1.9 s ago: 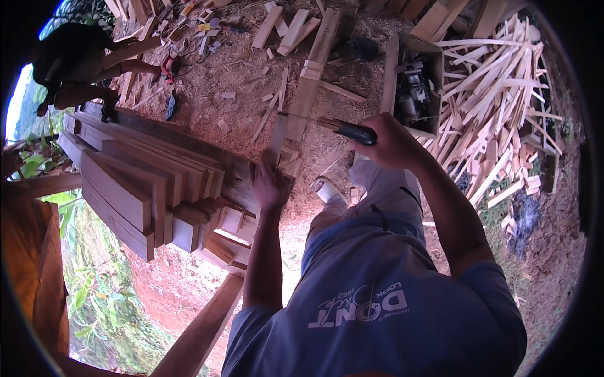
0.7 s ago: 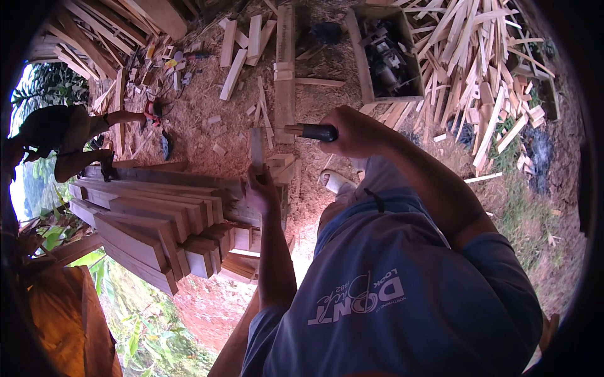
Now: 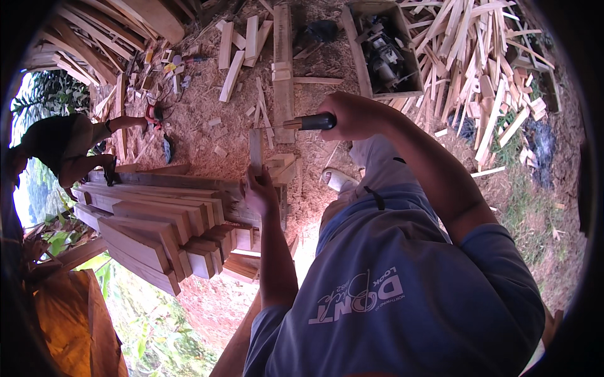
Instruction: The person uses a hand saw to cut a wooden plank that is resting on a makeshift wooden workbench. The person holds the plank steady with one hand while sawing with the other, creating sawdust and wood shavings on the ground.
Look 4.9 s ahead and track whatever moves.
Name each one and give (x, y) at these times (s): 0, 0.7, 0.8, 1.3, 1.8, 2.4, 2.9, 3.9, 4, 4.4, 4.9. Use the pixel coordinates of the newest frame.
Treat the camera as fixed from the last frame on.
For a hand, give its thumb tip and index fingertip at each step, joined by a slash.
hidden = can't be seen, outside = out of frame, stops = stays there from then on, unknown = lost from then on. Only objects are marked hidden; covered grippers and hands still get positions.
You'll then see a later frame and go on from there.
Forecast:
hand saw with black grip: (294, 123) (282, 132) (279, 133) (286, 144) (290, 146) (287, 147) (288, 148) (291, 148) (291, 147) (289, 146) (283, 112)
long narrow wooden plank: (256, 179) (268, 226) (268, 224) (271, 216) (268, 232) (270, 228) (270, 227) (269, 226) (269, 226) (272, 224) (274, 215)
short wooden block: (256, 152) (265, 142) (266, 145) (269, 137) (276, 133) (273, 135) (272, 134) (272, 135) (272, 134) (273, 135) (278, 120)
left hand: (264, 168)/(251, 167) (272, 164)/(260, 163) (272, 163)/(260, 162) (275, 160)/(261, 159) (270, 179)/(249, 174) (274, 174)/(262, 174) (275, 174)/(263, 176) (266, 173)/(264, 175) (266, 173)/(264, 175) (268, 170)/(265, 172) (269, 166)/(265, 170)
right hand: (326, 138)/(331, 130) (273, 140)/(280, 135) (272, 142)/(277, 137) (271, 138)/(274, 131) (274, 137)/(276, 127) (269, 141)/(272, 130) (267, 143)/(272, 130) (268, 143)/(273, 132) (269, 143)/(274, 131) (270, 139)/(273, 131) (276, 130)/(278, 117)

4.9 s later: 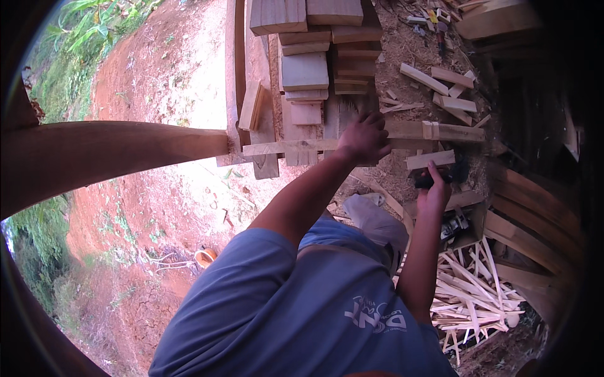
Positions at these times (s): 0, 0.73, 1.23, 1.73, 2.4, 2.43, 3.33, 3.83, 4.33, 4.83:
hand saw with black grip: (444, 172) (395, 123) (398, 115) (462, 156) (400, 141) (400, 142) (394, 140) (395, 144) (394, 145) (392, 164)
short wooden block: (430, 160) (383, 100) (359, 110) stops
left hand: (390, 148)/(381, 138) (385, 147)/(387, 124) (388, 150)/(387, 123) (386, 147)/(380, 138) (379, 146)/(374, 133) stops
right hand: (429, 163)/(436, 163) (382, 104)/(396, 108) (382, 102)/(389, 106) (460, 198)/(458, 206) (392, 191)/(390, 191) (391, 189)/(390, 189) (388, 189)/(389, 191) (389, 194)/(391, 195) (384, 203)/(390, 200) (382, 225)/(393, 222)

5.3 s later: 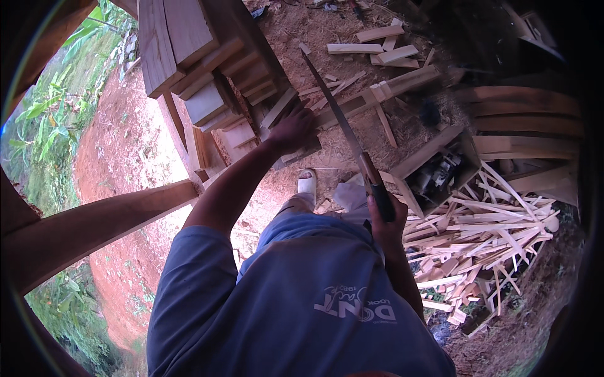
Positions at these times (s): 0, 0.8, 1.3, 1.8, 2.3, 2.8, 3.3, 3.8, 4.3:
hand saw with black grip: (353, 141) (328, 92) (327, 95) (339, 120) (345, 138) (383, 178) (441, 198) (411, 236) hidden
long narrow wooden plank: (285, 157) (257, 145) (252, 142) (257, 140) (263, 139) (270, 142) (265, 147) (229, 163) (229, 163)
short wooden block: (278, 108) (278, 108) (278, 108) (278, 108) (278, 108) (278, 108) (278, 108) (280, 104) (209, 181)
left hand: (316, 133)/(313, 120) (324, 131)/(316, 119) (324, 131)/(318, 121) (322, 130)/(318, 121) (321, 129)/(317, 121) (321, 129)/(315, 120) (322, 128)/(315, 108) (283, 119)/(279, 103) (207, 197)/(203, 183)
right hand: (370, 198)/(375, 198) (343, 123)/(344, 132) (344, 136)/(345, 141) (357, 171)/(362, 169) (364, 196)/(369, 192) (406, 246)/(399, 255) (441, 238)/(437, 237) (418, 242)/(416, 247) (413, 230)/(412, 238)

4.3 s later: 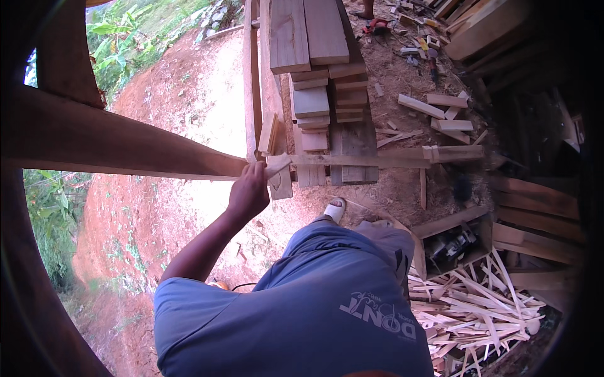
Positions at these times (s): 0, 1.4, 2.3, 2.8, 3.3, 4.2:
hand saw with black grip: hidden (446, 257) (408, 175) (406, 173) (407, 173) (405, 178)
short wooden block: (276, 168) (267, 129) stops
left hand: (263, 182)/(264, 168) (377, 167)/(379, 154) (383, 170)/(378, 162) (382, 171)/(379, 161) (384, 172)/(379, 164) (380, 166)/(377, 160)
right hand: (414, 286)/(411, 293) (437, 296)/(437, 299) (413, 219)/(424, 202) (413, 220)/(424, 202) (416, 220)/(427, 201) (409, 225)/(421, 208)

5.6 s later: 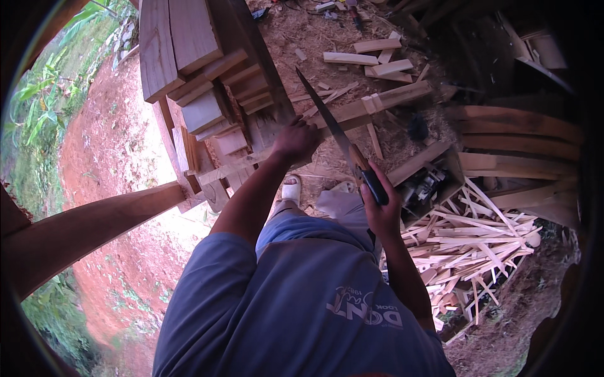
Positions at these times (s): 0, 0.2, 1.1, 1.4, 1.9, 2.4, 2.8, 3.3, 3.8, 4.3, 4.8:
hand saw with black grip: (343, 141) (344, 144) (329, 110) (339, 127) (349, 152) (374, 161) (368, 185) (349, 144) (331, 135) (363, 190) (322, 120)
long narrow wooden plank: (266, 156) (266, 155) (270, 154) (270, 155) (270, 152) (267, 157) (265, 156) (266, 154) (257, 162) stops
right hand: (364, 186)/(372, 162) (365, 187)/(374, 163) (347, 140)/(354, 122) (359, 165)/(367, 144) (367, 199)/(377, 176) (396, 225)/(408, 200) (390, 248)/(403, 221) (371, 192)/(380, 168) (346, 176)/(354, 154) (389, 253)/(399, 224) (340, 156)/(350, 139)

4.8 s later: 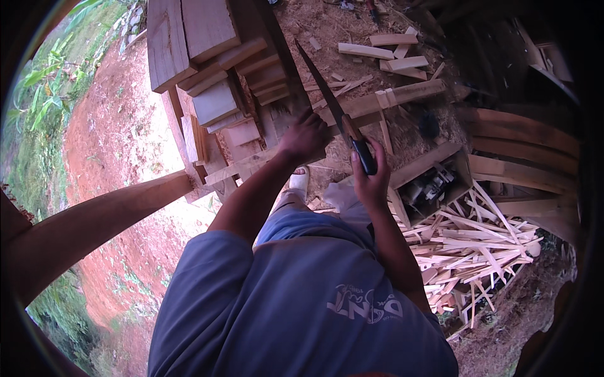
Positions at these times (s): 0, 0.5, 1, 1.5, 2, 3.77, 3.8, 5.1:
hand saw with black grip: (338, 115) (375, 188) (345, 130) (360, 164) (369, 178) (344, 141) (348, 150) (337, 127)
right hand: (355, 154)/(366, 137) (393, 246)/(402, 238) (362, 169)/(366, 174) (377, 218)/(380, 217) (388, 240)/(394, 235) (362, 191)/(364, 194) (365, 199)/(367, 202) (350, 171)/(352, 171)

